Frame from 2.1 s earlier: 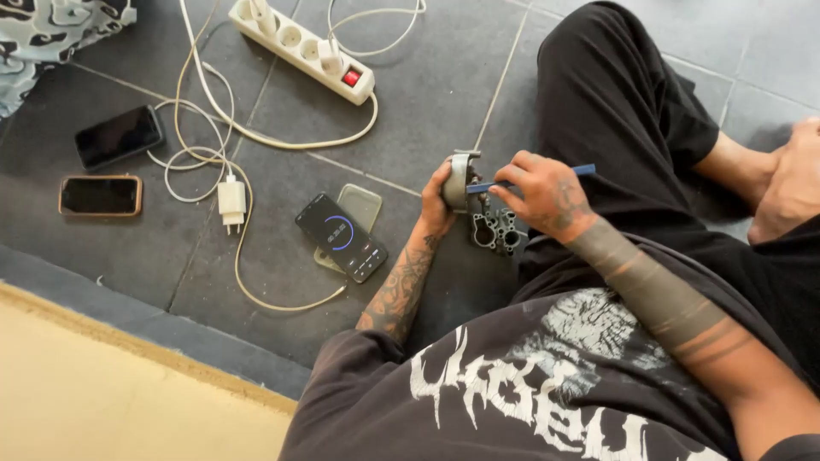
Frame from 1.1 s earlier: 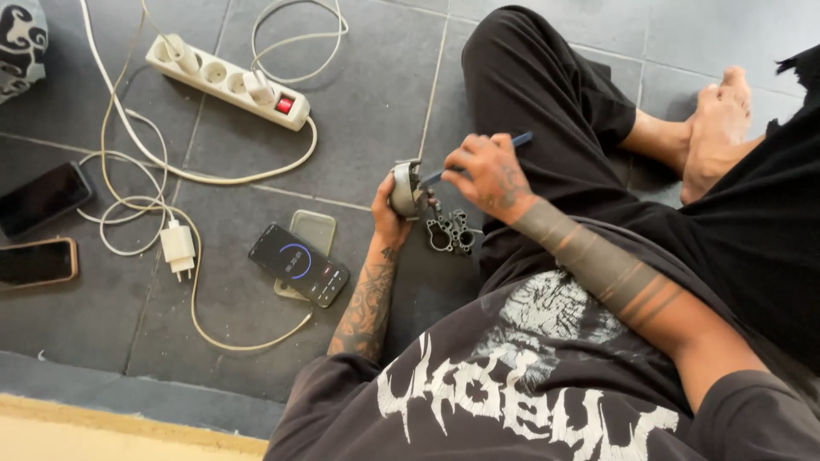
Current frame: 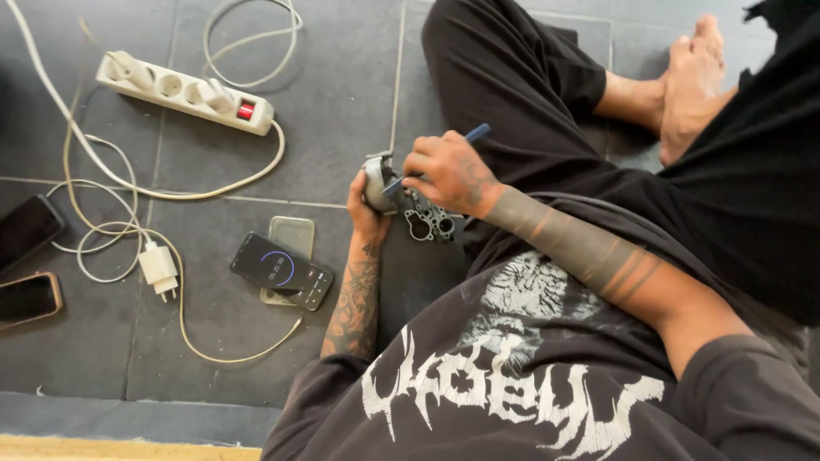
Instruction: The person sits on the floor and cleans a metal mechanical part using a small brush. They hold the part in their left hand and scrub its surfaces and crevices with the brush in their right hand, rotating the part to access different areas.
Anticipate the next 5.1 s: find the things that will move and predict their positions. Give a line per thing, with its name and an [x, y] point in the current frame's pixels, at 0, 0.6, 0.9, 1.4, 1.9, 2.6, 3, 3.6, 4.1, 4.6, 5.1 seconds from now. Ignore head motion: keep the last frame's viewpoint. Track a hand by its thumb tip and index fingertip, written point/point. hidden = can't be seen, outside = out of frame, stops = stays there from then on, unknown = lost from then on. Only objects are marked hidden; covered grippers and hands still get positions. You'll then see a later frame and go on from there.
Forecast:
small dark blue brush: [436, 161] [440, 156] [440, 157] [457, 134] [454, 142] [445, 153] [437, 160] [449, 147] [435, 162] [451, 144] [435, 160]
right hand: [401, 183]/[411, 175] [404, 182]/[417, 172] [411, 182]/[416, 173] [425, 150]/[434, 145] [419, 157]/[431, 150] [405, 169]/[419, 165] [400, 172]/[415, 168] [415, 157]/[429, 153] [405, 184]/[413, 175] [419, 157]/[428, 149] [403, 178]/[413, 171]

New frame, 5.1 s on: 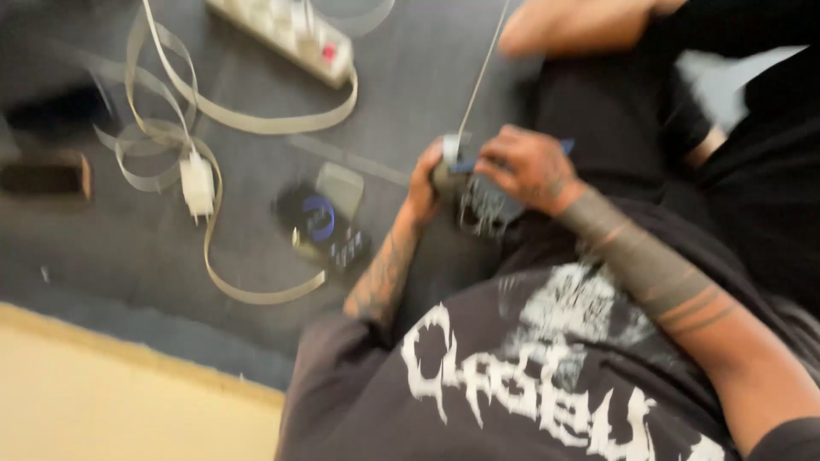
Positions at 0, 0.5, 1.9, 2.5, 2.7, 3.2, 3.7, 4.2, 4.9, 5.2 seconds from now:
small dark blue brush: [512, 156] [510, 148] [532, 128] [513, 146] [527, 139] [508, 157] [514, 161] [520, 157] [519, 153] [515, 169]
left hand: [439, 140]/[454, 135] [421, 148]/[456, 155] [425, 148]/[454, 142] [421, 145]/[454, 141] [422, 144]/[455, 142] [426, 134]/[444, 142] [444, 141]/[457, 140] stops
right hand: [475, 165]/[486, 161] [476, 148]/[487, 145] [491, 141]/[502, 137] [472, 159]/[483, 157] [488, 143]/[499, 139] [471, 171]/[479, 165] [467, 163]/[477, 160] [471, 164]/[479, 160] [473, 170]/[482, 167] [473, 172]/[476, 168]

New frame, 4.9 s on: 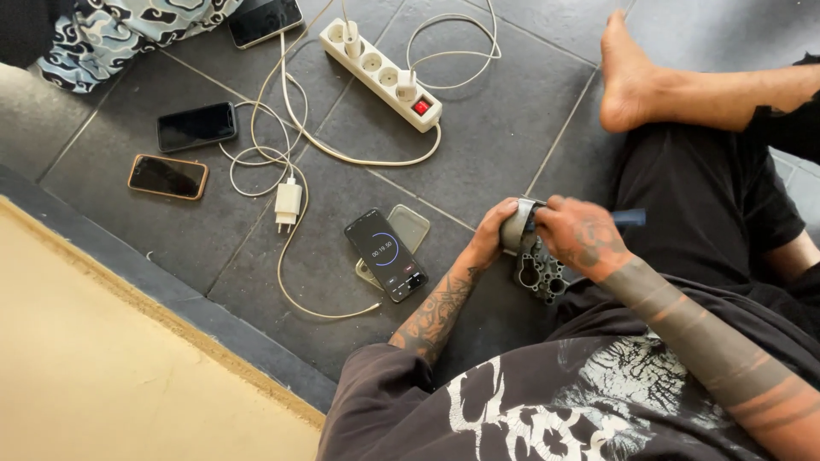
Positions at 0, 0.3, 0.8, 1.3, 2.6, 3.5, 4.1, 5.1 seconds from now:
round grey metal mechanical part: [520, 227] [517, 225] [517, 230] [506, 223] stops
small dark blue brush: [587, 220] [580, 234] [575, 237] [556, 241] [560, 236] stops
left hand: [517, 204]/[531, 201] [515, 201]/[530, 199] [517, 212]/[533, 206] [494, 201]/[513, 195] [493, 200]/[511, 197] [499, 200]/[514, 198] [493, 201]/[508, 199] [494, 207]/[511, 204]
right hand: [538, 229]/[547, 227] [537, 231]/[541, 228] [532, 232]/[529, 230] [562, 258]/[545, 226] [537, 236]/[532, 229] [550, 235]/[551, 240] [537, 239]/[532, 234] [549, 238]/[544, 233]

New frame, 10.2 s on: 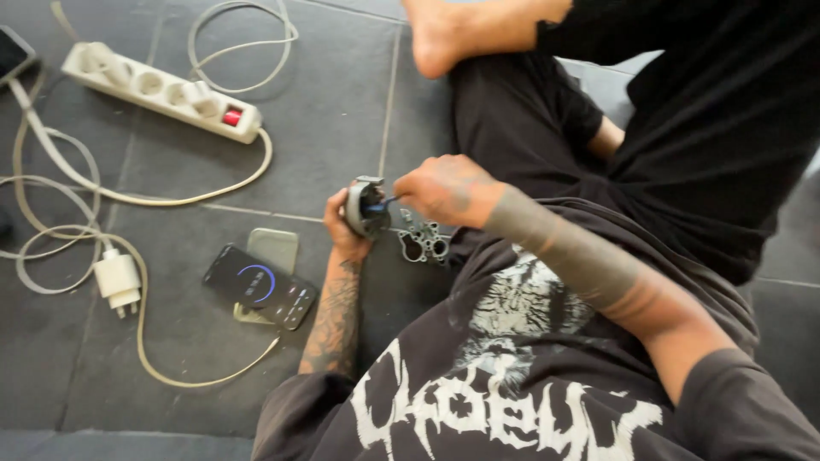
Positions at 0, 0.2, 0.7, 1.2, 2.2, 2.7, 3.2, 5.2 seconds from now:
round grey metal mechanical part: [366, 207] [365, 207] [368, 207] [373, 207] [376, 206] [387, 208] [380, 207] [360, 177]
small dark blue brush: [413, 193] [409, 202] [412, 198] [418, 190] [426, 206] [436, 204] [432, 205] hidden
left hand: [345, 190]/[360, 185] [341, 188]/[358, 182] [345, 188]/[362, 180] [352, 187]/[365, 181] [359, 190]/[379, 180] [372, 192]/[384, 182] [366, 188]/[383, 183] [342, 172]/[355, 156]
right hand: [404, 200]/[405, 198] [397, 211]/[389, 206] [404, 202]/[403, 201] [405, 196]/[415, 198] [409, 206]/[420, 214] [426, 214]/[423, 200] [433, 211]/[425, 209] unknown

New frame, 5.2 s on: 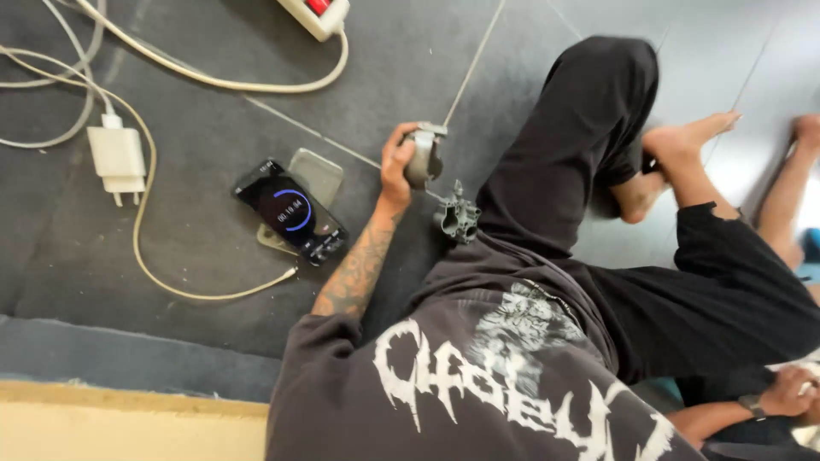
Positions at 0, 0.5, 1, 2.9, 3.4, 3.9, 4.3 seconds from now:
round grey metal mechanical part: [424, 155] [440, 212] outside [771, 218] [814, 270] outside outside
left hand: [409, 144]/[424, 128] [421, 206]/[445, 184] outside [779, 188]/[797, 188] outside outside outside

